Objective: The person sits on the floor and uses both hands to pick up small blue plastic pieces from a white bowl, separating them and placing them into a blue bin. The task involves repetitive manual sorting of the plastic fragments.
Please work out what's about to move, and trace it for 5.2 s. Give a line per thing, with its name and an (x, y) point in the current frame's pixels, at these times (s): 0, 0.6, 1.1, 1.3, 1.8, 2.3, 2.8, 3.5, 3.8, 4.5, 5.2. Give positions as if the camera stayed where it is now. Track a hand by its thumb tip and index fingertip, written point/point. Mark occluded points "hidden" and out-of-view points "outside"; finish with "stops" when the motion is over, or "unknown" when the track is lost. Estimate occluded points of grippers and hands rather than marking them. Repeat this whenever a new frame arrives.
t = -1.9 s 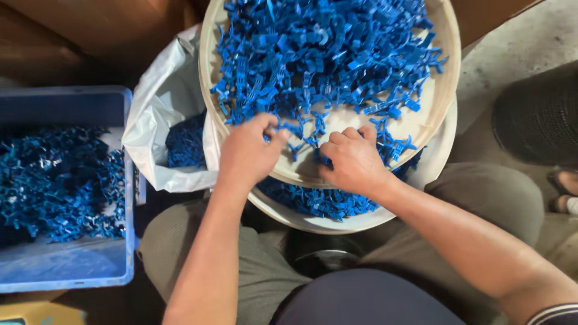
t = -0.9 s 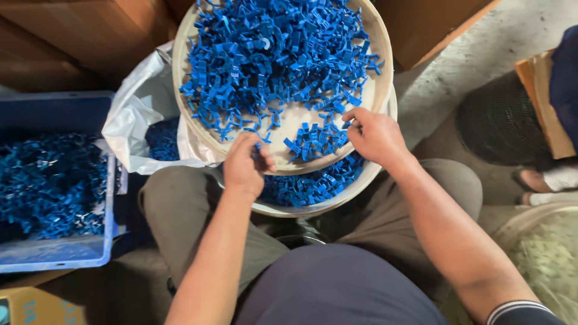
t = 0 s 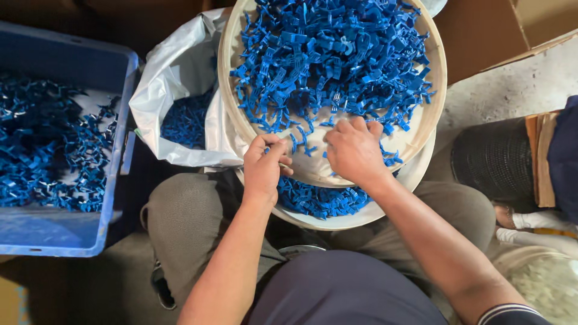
handful of blue plastic sprues: (269, 150) (309, 164) (283, 158) (262, 158) (278, 159) (294, 160) (311, 164) (314, 169) (290, 160) (301, 158) hidden
blue plastic clip on sprue: hidden hidden hidden hidden hidden (323, 141) (321, 160) (353, 172) hidden hidden hidden
left hand: (283, 142)/(282, 142) (325, 164)/(312, 172) (275, 143)/(286, 150) (256, 145)/(263, 139) (253, 134)/(259, 139) (314, 154)/(308, 155) (319, 160)/(321, 167) (316, 156)/(316, 161) (281, 149)/(290, 155) (317, 149)/(314, 155) (324, 181)/(321, 179)
right hand: (331, 148)/(327, 143) (329, 168)/(326, 161) (313, 152)/(319, 138) (299, 151)/(306, 137) (285, 141)/(274, 123) (328, 161)/(327, 153) (333, 165)/(344, 147) (347, 135)/(350, 139) (339, 150)/(347, 144) (341, 154)/(349, 149) (326, 172)/(325, 163)

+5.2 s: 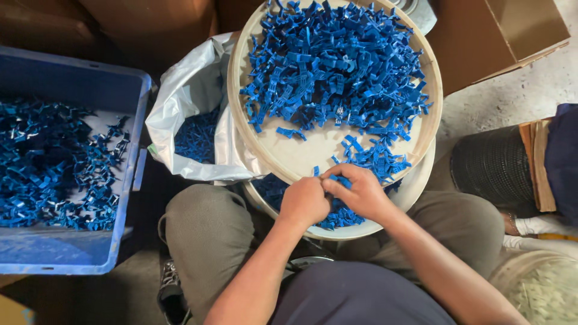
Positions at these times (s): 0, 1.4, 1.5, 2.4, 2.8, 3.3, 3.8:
handful of blue plastic sprues: hidden (286, 181) (292, 175) (288, 172) (288, 168) (285, 162) (278, 156)
small pile of blue plastic clips: (375, 159) (366, 177) (365, 168) (345, 170) (325, 169) (319, 172) (319, 172)
left hand: (329, 194)/(326, 192) (282, 156)/(289, 155) (288, 153)/(292, 156) (289, 153)/(288, 153) (289, 149)/(288, 151) (294, 147)/(292, 149) (293, 144)/(291, 148)
right hand: (331, 184)/(330, 176) (340, 191)/(341, 159) (343, 192)/(343, 174) (358, 171)/(364, 152) (329, 184)/(330, 155) (343, 212)/(336, 186) (349, 231)/(333, 223)

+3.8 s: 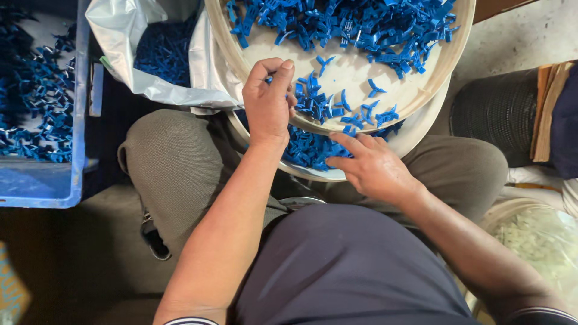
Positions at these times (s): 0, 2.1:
right hand: (349, 173)/(332, 164) (341, 97)/(342, 75)

